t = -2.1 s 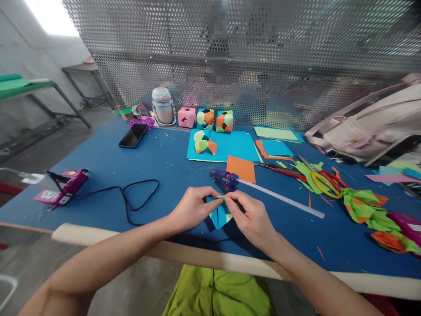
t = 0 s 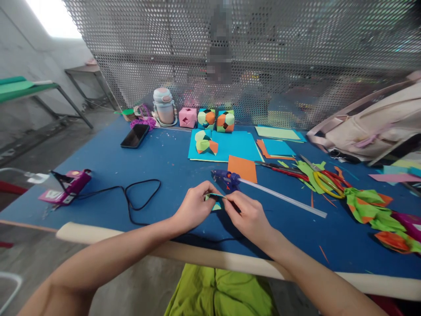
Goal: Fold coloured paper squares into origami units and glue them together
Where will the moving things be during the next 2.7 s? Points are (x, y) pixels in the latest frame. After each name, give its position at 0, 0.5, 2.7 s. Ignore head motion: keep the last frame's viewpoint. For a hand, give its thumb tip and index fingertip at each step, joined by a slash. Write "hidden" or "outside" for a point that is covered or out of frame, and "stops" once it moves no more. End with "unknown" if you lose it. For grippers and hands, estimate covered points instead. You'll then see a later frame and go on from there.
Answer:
blue and pale green origami unit: (216, 201) (215, 198) (211, 190)
blue-purple hot glue gun: (226, 180) (226, 180) (177, 153)
right hand: (226, 200)/(224, 208) (226, 200)/(223, 203) (176, 159)/(175, 153)

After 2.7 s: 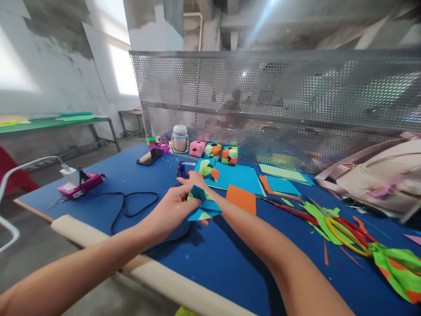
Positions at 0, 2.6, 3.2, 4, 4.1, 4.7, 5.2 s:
blue and pale green origami unit: (203, 205) (240, 180) (240, 180) (240, 180) (240, 180) (233, 174) (238, 184)
orange paper square: (241, 200) (243, 227) (245, 228) (254, 239) stops
right hand: (179, 176)/(180, 171) (263, 240)/(256, 222) (265, 243)/(257, 224) (268, 233)/(260, 232) (269, 228)/(260, 224) (235, 177)/(234, 174) (244, 183)/(242, 180)

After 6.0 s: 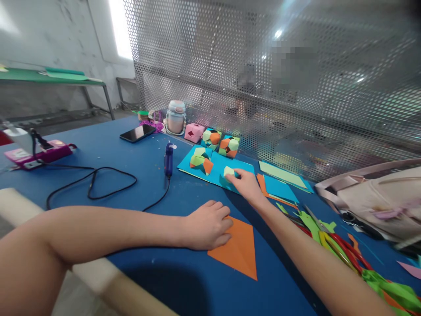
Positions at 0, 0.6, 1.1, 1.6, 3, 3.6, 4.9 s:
orange paper square: (236, 246) (236, 246) (234, 249) (242, 235) (224, 258) (224, 258) (231, 253)
left hand: (231, 237)/(224, 228) (231, 237)/(224, 228) (229, 233)/(228, 229) (231, 217)/(231, 212) (202, 177)/(201, 174) (206, 181)/(201, 181) (230, 233)/(235, 227)
right hand: (226, 174)/(225, 174) (233, 172)/(231, 172) (248, 246)/(240, 229) (256, 241)/(251, 232) (228, 180)/(222, 166) (231, 211)/(227, 197) (241, 241)/(237, 231)

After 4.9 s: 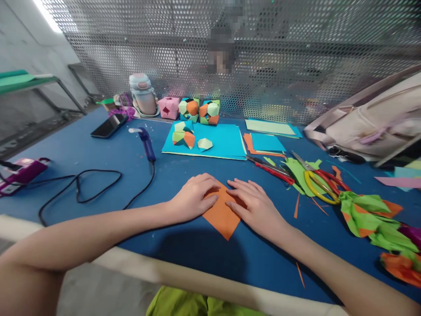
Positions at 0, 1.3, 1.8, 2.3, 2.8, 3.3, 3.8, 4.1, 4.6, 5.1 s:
orange paper square: (223, 212) (223, 198) (219, 213) (230, 192) (236, 187) (224, 190) (226, 194) (227, 206) (231, 210) (231, 214)
left hand: (217, 197)/(222, 191) (215, 187)/(214, 171) (221, 191)/(211, 189) (212, 177)/(207, 175) (217, 191)/(218, 173) (214, 180)/(221, 177) (219, 195)/(223, 180) (220, 202)/(229, 191) (212, 200)/(224, 191) (212, 207)/(227, 195)
right hand: (229, 201)/(226, 194) (245, 205)/(230, 200) (243, 224)/(224, 224) (249, 193)/(240, 184) (260, 194)/(242, 181) (246, 202)/(233, 195) (255, 192)/(247, 174) (243, 193)/(239, 185) (245, 194)/(239, 194) (239, 203)/(232, 191)

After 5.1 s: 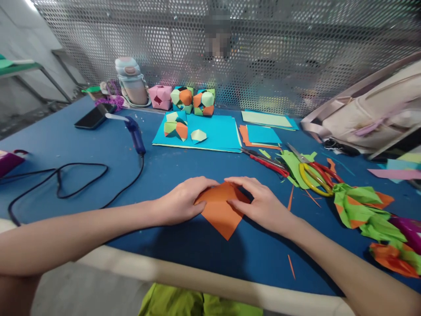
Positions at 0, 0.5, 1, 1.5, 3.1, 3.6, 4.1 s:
orange paper square: (223, 207) (221, 213) (217, 216) (216, 216) (220, 215) (221, 216) (222, 223)
left hand: (204, 200)/(220, 188) (199, 198)/(200, 204) (197, 200)/(198, 207) (193, 199)/(196, 206) (196, 187)/(202, 193) (212, 232)/(198, 216) (223, 247)/(215, 222)
right hand: (232, 197)/(225, 183) (235, 203)/(228, 208) (229, 216)/(218, 216) (230, 220)/(225, 224) (234, 228)/(229, 229) (235, 230)/(227, 228) (233, 226)/(219, 218)

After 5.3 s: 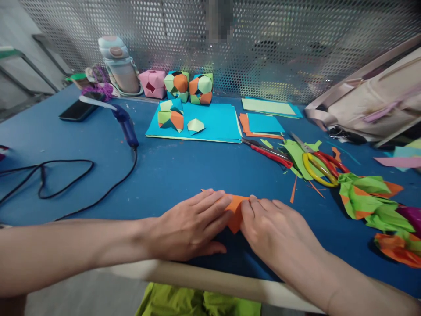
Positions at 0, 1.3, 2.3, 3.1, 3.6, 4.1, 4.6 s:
orange paper square: (235, 211) (225, 206) (219, 174) (225, 181) (223, 188) (223, 193) (218, 196)
left hand: (228, 249)/(229, 216) (207, 202)/(206, 205) (215, 161)/(215, 162) (205, 172)/(207, 176) (198, 173)/(205, 179) (195, 176)/(198, 181) (194, 176)/(198, 181)
right hand: (256, 214)/(248, 211) (246, 212)/(234, 199) (223, 179)/(218, 169) (235, 180)/(246, 187) (235, 180)/(230, 180) (237, 189)/(227, 191) (232, 194)/(225, 190)

